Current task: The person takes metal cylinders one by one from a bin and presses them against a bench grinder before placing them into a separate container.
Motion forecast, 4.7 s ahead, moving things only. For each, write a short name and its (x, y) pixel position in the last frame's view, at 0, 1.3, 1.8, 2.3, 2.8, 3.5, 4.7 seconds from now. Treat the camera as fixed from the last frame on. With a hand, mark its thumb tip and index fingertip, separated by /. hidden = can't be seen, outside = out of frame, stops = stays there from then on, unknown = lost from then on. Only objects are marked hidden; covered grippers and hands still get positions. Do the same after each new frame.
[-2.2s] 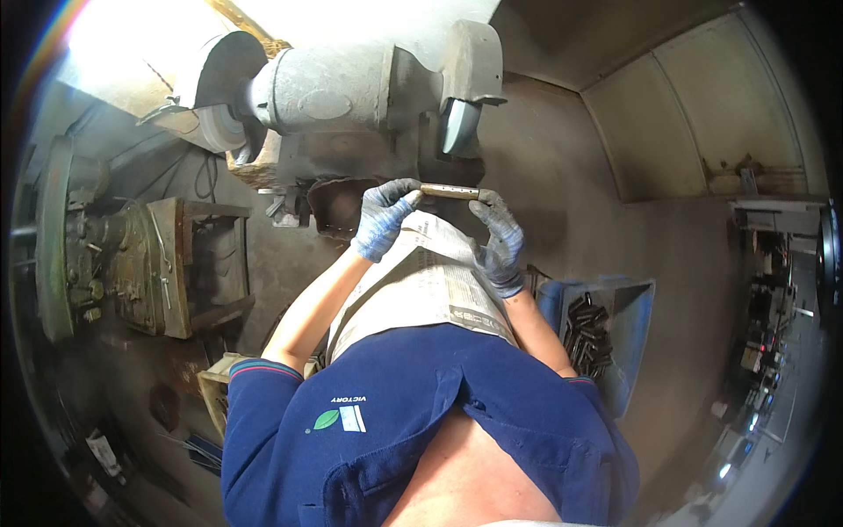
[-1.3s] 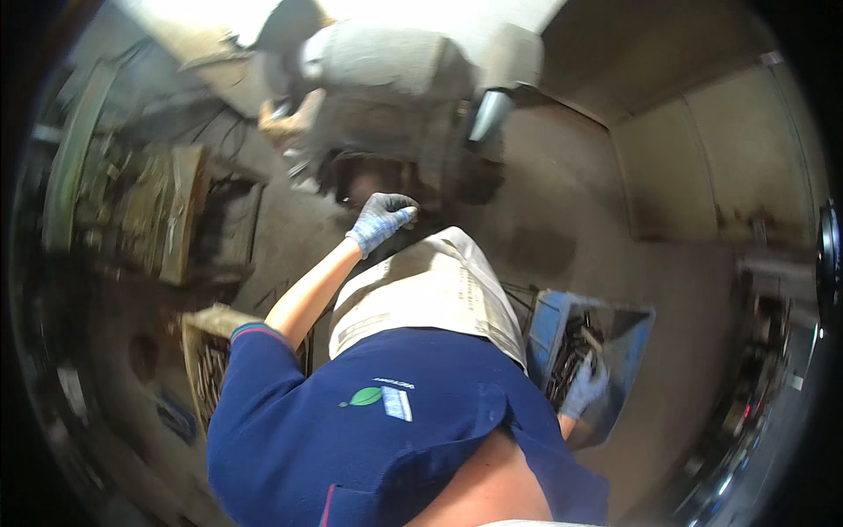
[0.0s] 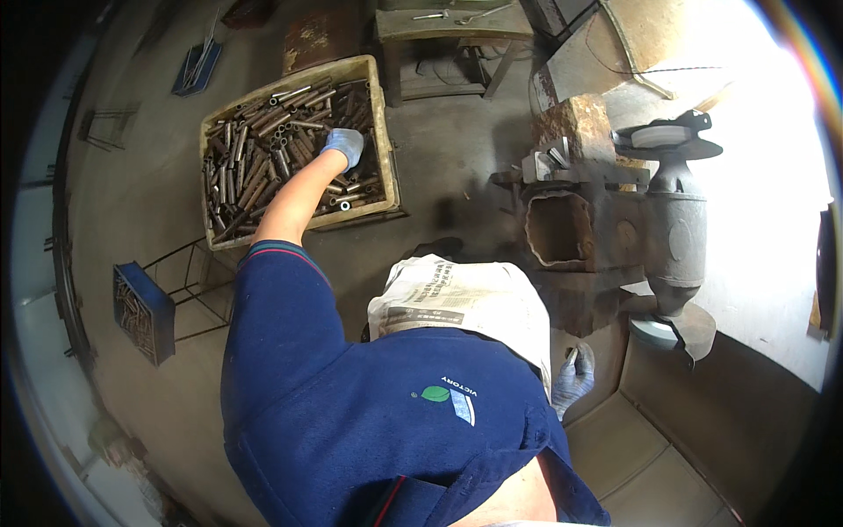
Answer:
perforated metal cylinder: hidden (616, 326) (621, 337) (616, 331) (619, 307) (617, 306) (623, 333)
left hand: (349, 149)/(348, 150) (617, 302)/(614, 302) (619, 317)/(621, 317) (616, 316)/(616, 317) (616, 289)/(617, 290) (619, 294)/(617, 296) (622, 312)/(622, 312)
right hand: (573, 352)/(581, 344) (599, 345)/(616, 345) (600, 353)/(615, 354) (602, 350)/(611, 347) (607, 325)/(616, 323) (607, 330)/(610, 323) (604, 352)/(618, 350)

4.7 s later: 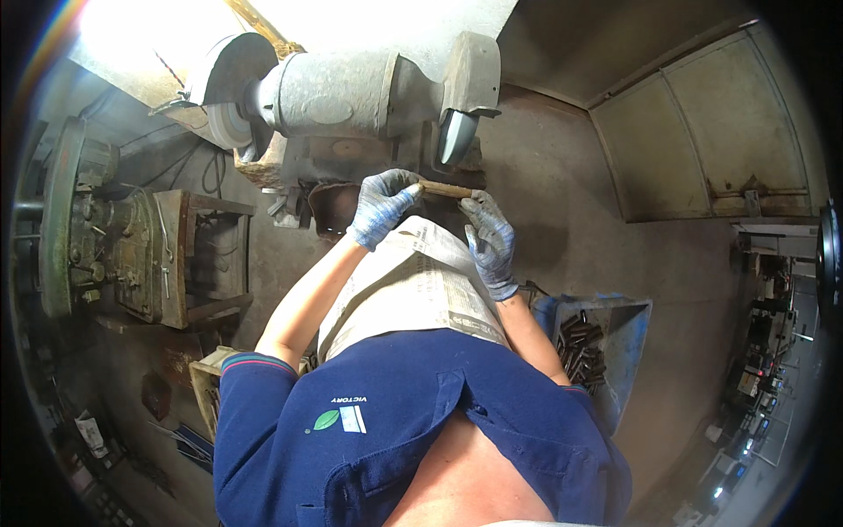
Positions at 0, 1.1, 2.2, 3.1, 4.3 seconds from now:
perforated metal cylinder: (445, 190) (429, 169) (449, 191) hidden hidden
left hand: (419, 188)/(422, 184) (412, 168)/(415, 166) (420, 188)/(425, 182) (328, 239)/(331, 237) (235, 378)/(237, 377)
right hand: (459, 225)/(465, 202) (453, 188)/(451, 180) (455, 235)/(467, 208) (555, 313)/(560, 304) (489, 252)/(489, 243)

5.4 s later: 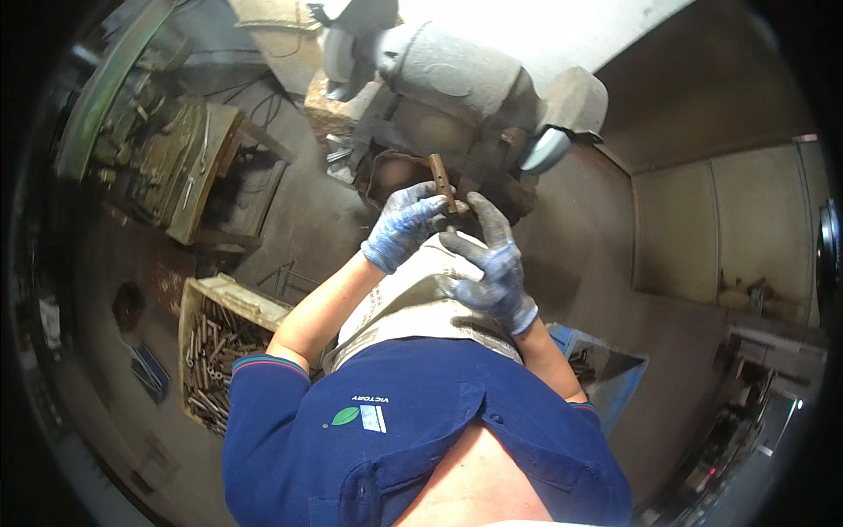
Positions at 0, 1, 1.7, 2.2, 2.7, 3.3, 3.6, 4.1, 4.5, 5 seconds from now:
perforated metal cylinder: (443, 183) (504, 224) (513, 206) (526, 189) (516, 180) (519, 182) (506, 171) (499, 173) (518, 191) (524, 194)
left hand: (443, 202)/(455, 191) (477, 216)/(479, 211) (488, 201)/(491, 198) (507, 181)/(509, 180) (503, 172)/(506, 172) (508, 172)/(510, 173) (494, 164)/(497, 165) (477, 166)/(480, 164) (490, 180)/(494, 180) (503, 182)/(503, 181)
right hand: (443, 275)/(451, 239) (504, 255)/(508, 242) (518, 238)/(529, 220) (537, 214)/(539, 203) (532, 202)/(531, 195) (535, 204)/(531, 199) (521, 194)/(519, 188) (512, 203)/(514, 188) (517, 241)/(535, 212) (526, 237)/(540, 213)

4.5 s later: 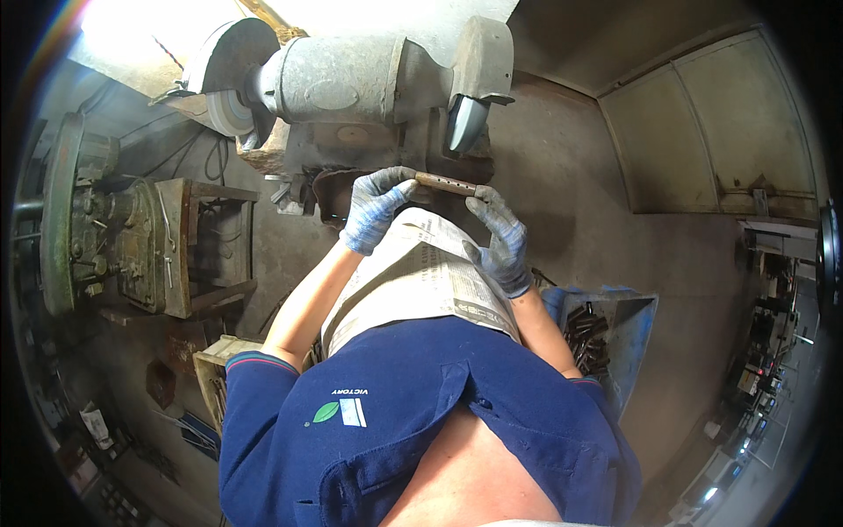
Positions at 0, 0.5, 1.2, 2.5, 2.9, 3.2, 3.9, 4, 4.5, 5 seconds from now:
perforated metal cylinder: (445, 183) (455, 182) (464, 160) (434, 153) (477, 199) (513, 240) (485, 222) (476, 218) (456, 206) (461, 168)
left hand: (412, 182)/(419, 178) (429, 176)/(431, 175) (446, 159)/(449, 160) (417, 153)/(421, 154) (449, 193)/(453, 184) (485, 226)/(492, 218) (452, 215)/(457, 205) (443, 213)/(448, 204) (428, 203)/(432, 195) (439, 165)/(442, 164)
right hand: (459, 239)/(471, 200) (469, 230)/(478, 198) (483, 185)/(484, 173) (458, 177)/(456, 167) (473, 251)/(496, 220) (494, 293)/(527, 265) (485, 274)/(504, 243) (480, 266)/(495, 238) (465, 250)/(475, 224) (485, 193)/(479, 183)

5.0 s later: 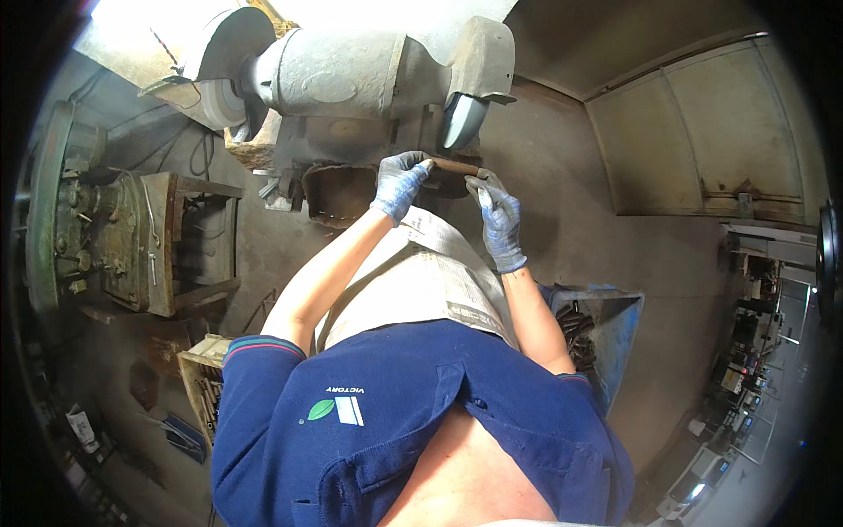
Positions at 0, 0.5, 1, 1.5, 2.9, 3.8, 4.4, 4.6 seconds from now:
perforated metal cylinder: (454, 166) (452, 157) (430, 150) (461, 184) hidden hidden hidden hidden
perforated metal cylinder: hidden hidden hidden hidden hidden hidden (316, 240) (382, 227)
left hand: (433, 162)/(435, 161) (432, 149)/(435, 150) (407, 145)/(411, 148) (427, 182)/(431, 176) (220, 366)/(219, 363) (240, 390)/(236, 386) (329, 250)/(335, 231) (391, 238)/(398, 225)
right hand: (478, 190)/(473, 181) (481, 173)/(470, 170) (461, 166)/(449, 163) (462, 236)/(483, 202) (464, 225)/(460, 223) (471, 236)/(468, 235) (363, 295)/(351, 260) (404, 276)/(406, 246)

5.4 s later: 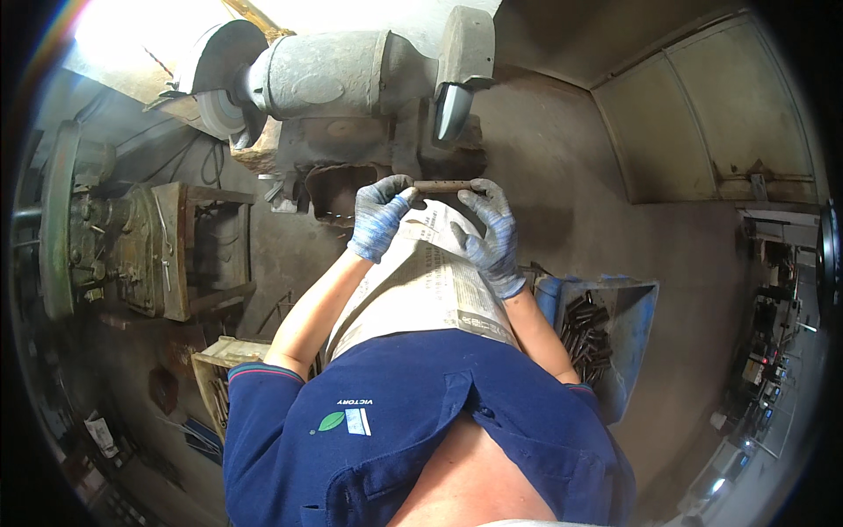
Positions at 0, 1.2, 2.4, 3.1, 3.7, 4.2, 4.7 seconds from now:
perforated metal cylinder: (443, 186) (457, 152) (435, 145) (434, 171) (443, 170) (449, 155) (449, 149)
left hand: (415, 190)/(418, 185) (439, 148)/(443, 150) (420, 141)/(423, 144) (401, 174)/(409, 167) (411, 167)/(414, 166) (425, 154)/(428, 154) (430, 145)/(434, 145)
right hand: (451, 224)/(464, 196) (475, 176)/(477, 161) (455, 166)/(455, 157) (443, 227)/(459, 187) (456, 219)/(462, 186) (470, 180)/(469, 166) (471, 166)/(469, 159)

